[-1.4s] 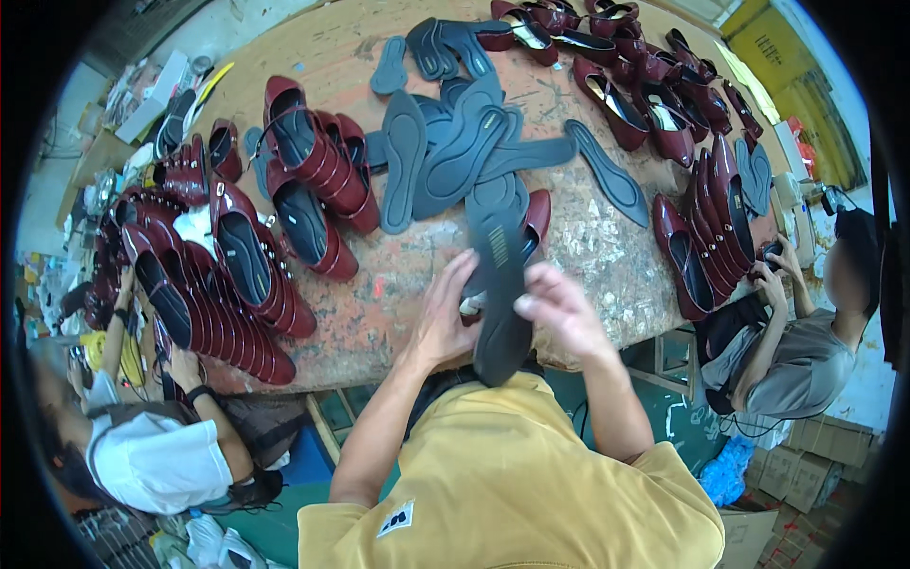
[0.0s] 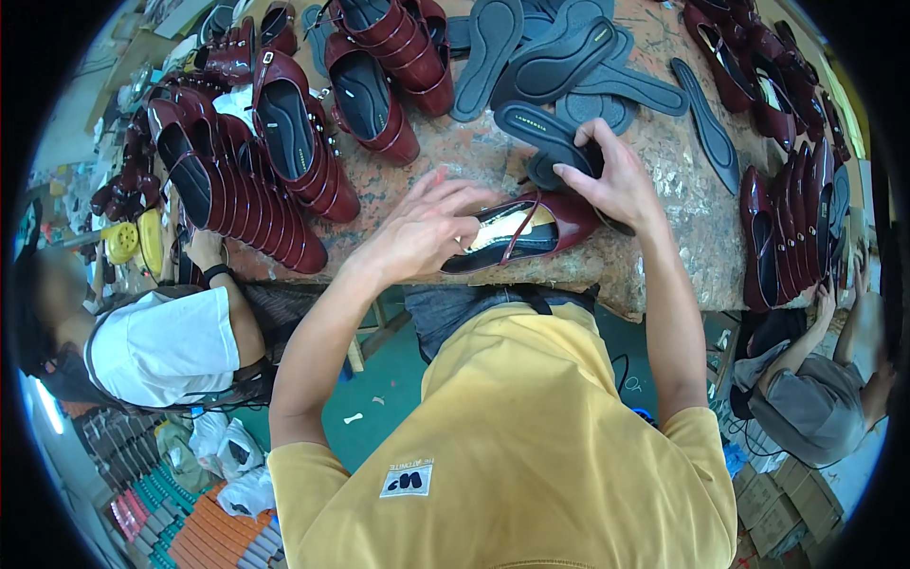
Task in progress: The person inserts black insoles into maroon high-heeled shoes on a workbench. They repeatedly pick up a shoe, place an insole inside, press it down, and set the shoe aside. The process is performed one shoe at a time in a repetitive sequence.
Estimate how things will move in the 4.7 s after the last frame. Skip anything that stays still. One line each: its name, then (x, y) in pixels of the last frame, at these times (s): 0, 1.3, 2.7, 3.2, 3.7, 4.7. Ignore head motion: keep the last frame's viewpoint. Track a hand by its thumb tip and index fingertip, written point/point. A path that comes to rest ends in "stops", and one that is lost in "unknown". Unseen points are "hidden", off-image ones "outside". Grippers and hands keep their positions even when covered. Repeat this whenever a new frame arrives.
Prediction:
maroon patent shoe: (523, 230) (526, 227) (505, 235) (527, 228) (527, 232) (619, 229)
black insole: (562, 147) (598, 150) (507, 218) (513, 231) (529, 231) (610, 185)
left hand: (457, 247)/(466, 240) (506, 266)/(500, 223) (489, 279)/(510, 233) (480, 272)/(508, 236) (500, 284)/(541, 244) (594, 260)/(655, 214)
right hand: (562, 169)/(585, 143) (603, 182)/(600, 148) (533, 238)/(521, 196) (542, 243)/(542, 218) (558, 260)/(564, 175) (610, 279)/(578, 236)

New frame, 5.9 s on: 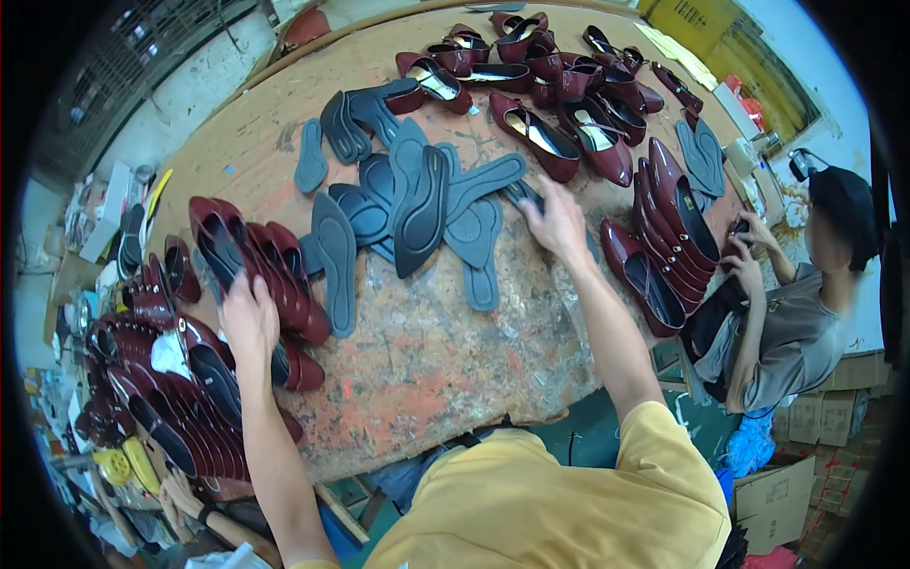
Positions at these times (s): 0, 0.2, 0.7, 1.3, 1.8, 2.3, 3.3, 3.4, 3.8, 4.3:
maroon patent shoe: (535, 135) (535, 132) (426, 372) (414, 387) (401, 404) (403, 408) (410, 389) (410, 392) (413, 391) (397, 384)
black insole: (529, 202) (549, 220) (549, 220) (536, 343) (407, 398) (405, 400) (406, 390) (412, 387) (417, 379) (404, 381)
left hand: (257, 280)/(239, 268) (266, 287)/(239, 272) (425, 435)/(413, 421) (391, 391)/(379, 358) (386, 450)/(362, 417) (392, 452)/(380, 428) (403, 437)/(416, 399) (415, 429)/(425, 388) (433, 416)/(436, 374) (392, 418)/(360, 370)
right hand: (525, 206)/(544, 170) (564, 170)/(569, 158) (487, 251)/(496, 230) (498, 333)/(506, 305) (422, 425)/(405, 420) (411, 401)/(385, 395) (438, 395)/(424, 379) (462, 390)/(424, 343) (460, 392)/(428, 325) (460, 381)/(460, 357)

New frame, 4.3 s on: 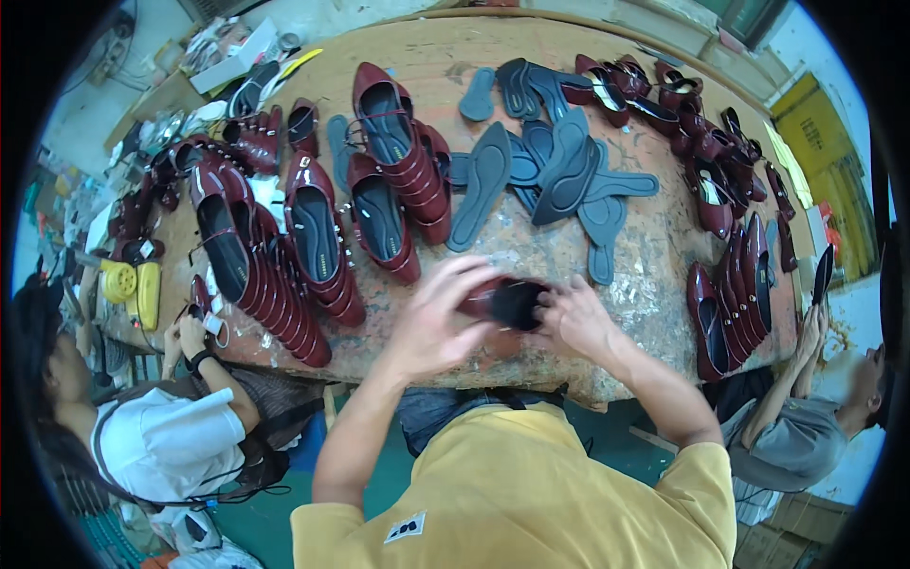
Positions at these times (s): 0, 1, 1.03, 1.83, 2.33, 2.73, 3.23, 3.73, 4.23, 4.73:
maroon patent shoe: (505, 303) (472, 330) (475, 330) (366, 203) stops
black insole: (512, 303) (470, 329) (473, 329) (369, 207) stops
maroon patent shoe: hidden hidden hidden hidden hidden hidden (514, 274) (461, 325) (472, 335) (478, 344)
black insole: (567, 185) (567, 185) (567, 185) (632, 159) (634, 90) (608, 136) (528, 319) (590, 281) (531, 312) (468, 332)
maroon patent shoe: (603, 90) (603, 90) (603, 90) (603, 90) (603, 90) (557, 140) (571, 149) stops
maroon patent shoe: hidden hidden hidden (630, 74) (622, 90) (589, 144) (605, 147) stops
maroon patent shoe: hidden hidden hidden hidden hidden (618, 208) (599, 198) stops
left hand: (486, 331)/(492, 268) (439, 346)/(425, 325) (440, 343)/(423, 326) (425, 274)/(409, 251) (516, 328)/(499, 283) (524, 298)/(504, 253) (496, 338)/(477, 287) (422, 370)/(415, 365) (450, 385)/(461, 369) (429, 359)/(416, 322)
right hand: (536, 338)/(544, 317) (489, 369)/(476, 334) (504, 369)/(494, 336) (638, 148)/(635, 140) (630, 93)/(634, 96) (610, 134)/(612, 140) (548, 308)/(553, 299) (596, 267)/(594, 254) (527, 328)/(528, 301) (476, 340)/(459, 328)

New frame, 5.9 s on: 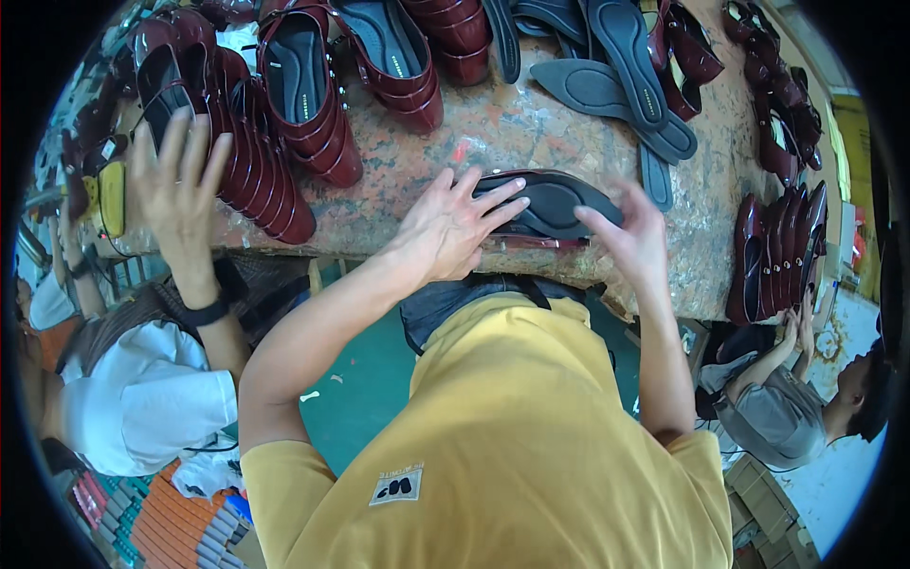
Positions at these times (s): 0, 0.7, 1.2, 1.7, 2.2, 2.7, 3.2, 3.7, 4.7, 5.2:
maroon patent shoe: (529, 220) (535, 205) (537, 200) (668, 198) (492, 216) (507, 216) (272, 51) (184, 107) (224, 120) (224, 120)
black insole: (540, 205) (542, 197) (546, 201) (518, 205) (485, 209) (490, 210) (252, 55) (178, 119) (221, 132) (221, 132)
maroon patent shoe: (660, 26) (660, 26) (660, 26) (660, 26) (660, 26) (660, 26) (660, 26) (660, 26) (560, 84) (517, 212)
black insole: (628, 64) (628, 64) (628, 64) (628, 64) (628, 64) (628, 64) (702, 42) (609, 209) (611, 201) (641, 165)
left hand: (469, 247)/(521, 200) (505, 252)/(553, 217) (495, 246)/(551, 210) (647, 232)/(727, 193) (444, 225)/(436, 173) (448, 221)/(444, 184) (298, 128)/(268, 150) (239, 133)/(225, 128) (484, 177)/(489, 140) (478, 277)/(508, 258)
right hand: (580, 210)/(594, 181) (556, 238)/(574, 157) (563, 235)/(585, 158) (610, 226)/(589, 172) (540, 272)/(509, 216) (560, 188)/(562, 152) (712, 53)/(693, 47) (597, 200)/(599, 190) (612, 160)/(628, 163) (623, 151)/(631, 133)

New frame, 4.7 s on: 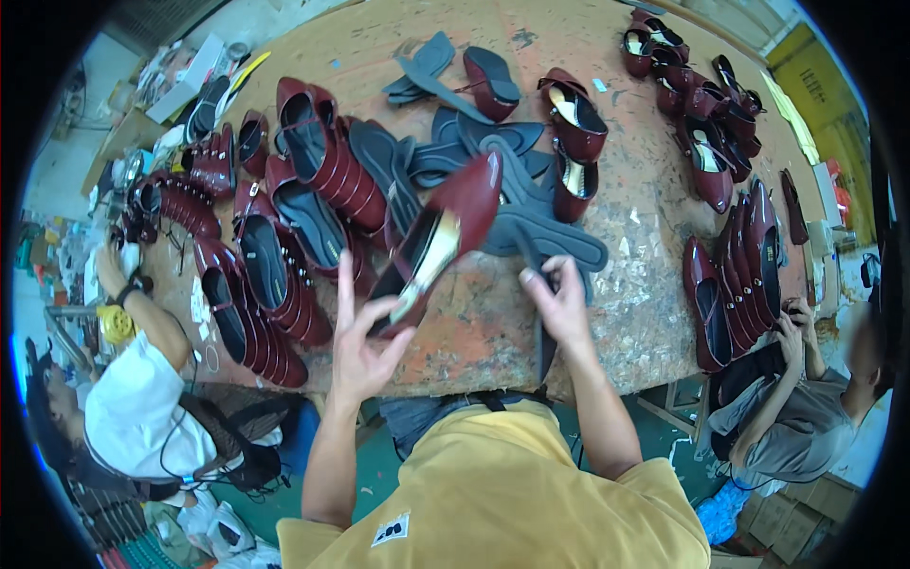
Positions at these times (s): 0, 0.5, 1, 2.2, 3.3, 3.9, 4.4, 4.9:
maroon patent shoe: (434, 245) (437, 355) (435, 356) (443, 348) (452, 345) (419, 345) (490, 360) (438, 344)
black insole: (540, 306) (536, 278) (420, 352) (435, 345) (455, 340) (424, 339) (420, 341) (416, 341)
left hand: (405, 332)/(398, 305) (434, 401)/(453, 383) (398, 380)/(376, 347) (418, 389)/(435, 353) (429, 392)/(467, 352) (397, 369)/(390, 314) (464, 380)/(500, 359) (387, 363)/(372, 337)
right hand: (525, 273)/(545, 268) (517, 270)/(524, 248) (432, 363)/(414, 353) (440, 374)/(441, 361) (487, 362)/(482, 298) (495, 361)/(489, 347) (552, 363)/(519, 327) (403, 379)/(376, 347)

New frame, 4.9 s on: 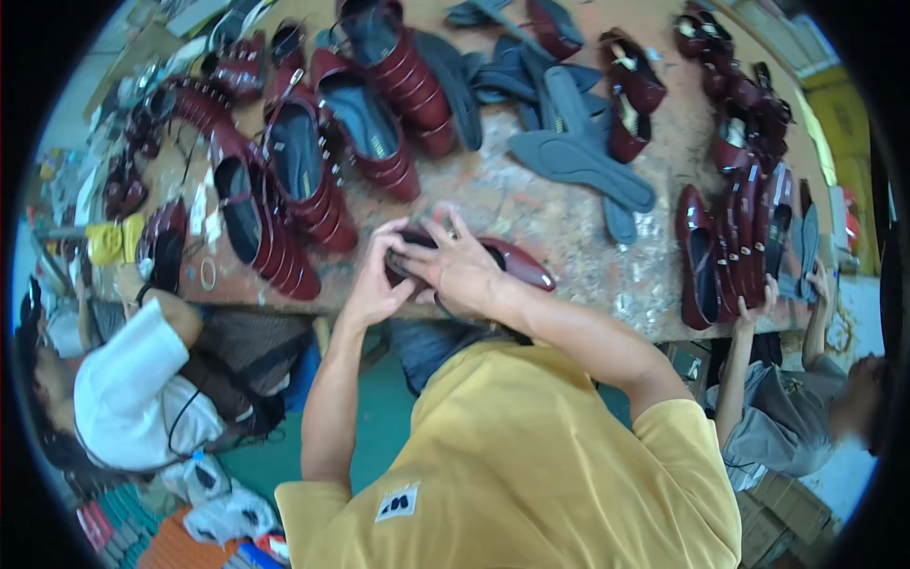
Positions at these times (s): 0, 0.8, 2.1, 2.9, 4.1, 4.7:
maroon patent shoe: (472, 265) (297, 143) stops
black insole: (448, 259) (297, 149) stops
maroon patent shoe: (633, 70) (633, 70) (483, 259) (495, 260) (502, 255) (504, 255)
black insole: (580, 166) (602, 223) (603, 221) (467, 267) (489, 254) (508, 253)
left hand: (412, 279)/(402, 248) (403, 158)/(382, 121) (422, 305)/(423, 291) (436, 303)/(415, 264) (453, 307)/(478, 267) (475, 302)/(505, 262)
right hand: (428, 298)/(404, 259) (604, 239)/(612, 222) (598, 216)/(602, 193) (474, 278)/(451, 268) (496, 278)/(498, 261) (526, 283)/(526, 212)

